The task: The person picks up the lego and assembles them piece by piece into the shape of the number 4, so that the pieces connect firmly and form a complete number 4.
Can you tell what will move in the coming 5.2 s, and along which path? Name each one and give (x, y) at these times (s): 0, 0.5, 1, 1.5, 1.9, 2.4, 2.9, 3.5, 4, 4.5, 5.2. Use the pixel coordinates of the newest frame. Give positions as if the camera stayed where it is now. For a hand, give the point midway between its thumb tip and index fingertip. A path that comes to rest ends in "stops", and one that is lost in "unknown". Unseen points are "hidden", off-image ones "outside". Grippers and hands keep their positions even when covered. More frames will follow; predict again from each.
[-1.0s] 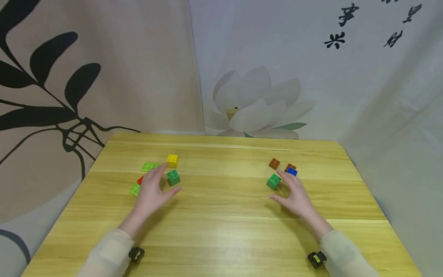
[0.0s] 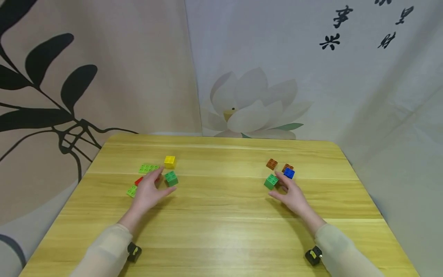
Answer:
green square brick: (171, 178) (171, 178) (172, 178) (173, 179) (174, 179) (177, 182) (180, 184) (190, 184) (200, 184) (212, 184) (225, 181)
green square brick: (271, 182) (271, 182) (271, 182) (271, 182) (271, 182) (267, 184) (254, 187) (239, 190) (231, 190) stops
left hand: (165, 177) (165, 177) (166, 177) (168, 179) (168, 180) (170, 182) (173, 183) (185, 183) (194, 183) (206, 184) (219, 181)
right hand: (268, 182) (268, 182) (269, 181) (267, 181) (267, 182) (265, 183) (252, 186) (236, 188) (228, 188) (226, 187) (225, 187)

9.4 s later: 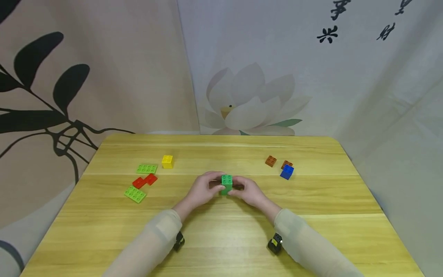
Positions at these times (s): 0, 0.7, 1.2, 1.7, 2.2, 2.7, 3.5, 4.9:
left hand: (222, 181) (213, 179) (195, 177) (181, 178) (171, 180) (156, 181) (138, 185) (136, 198)

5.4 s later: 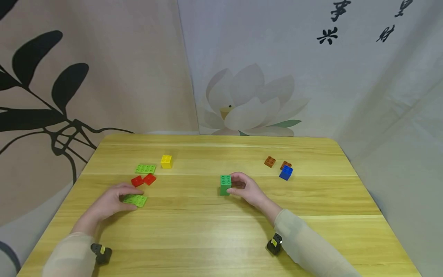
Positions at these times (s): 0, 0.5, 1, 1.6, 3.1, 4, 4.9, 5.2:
lime green rectangular plate: (136, 200) (137, 199) (138, 197) (153, 193) (208, 182) (220, 178) stops
left hand: (138, 200) (140, 201) (140, 197) (155, 193) (209, 183) (221, 177) stops

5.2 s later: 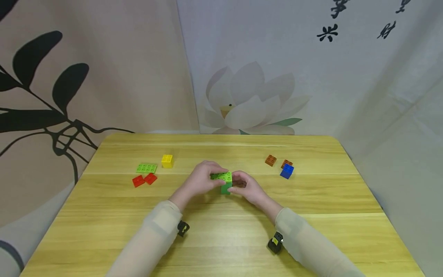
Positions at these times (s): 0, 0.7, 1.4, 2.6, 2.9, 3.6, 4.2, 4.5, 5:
left hand: (223, 177) (223, 177) (223, 177) (223, 178) (223, 178) (211, 175) (185, 175) (168, 173) (153, 170)

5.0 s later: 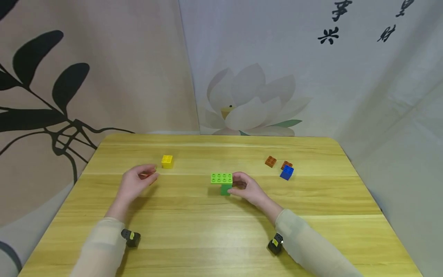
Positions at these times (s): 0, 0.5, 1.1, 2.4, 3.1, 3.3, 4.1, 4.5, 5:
left hand: (153, 170) (147, 166) (142, 164) (143, 167) (145, 168) (145, 169) (144, 169) (143, 168) (150, 162)

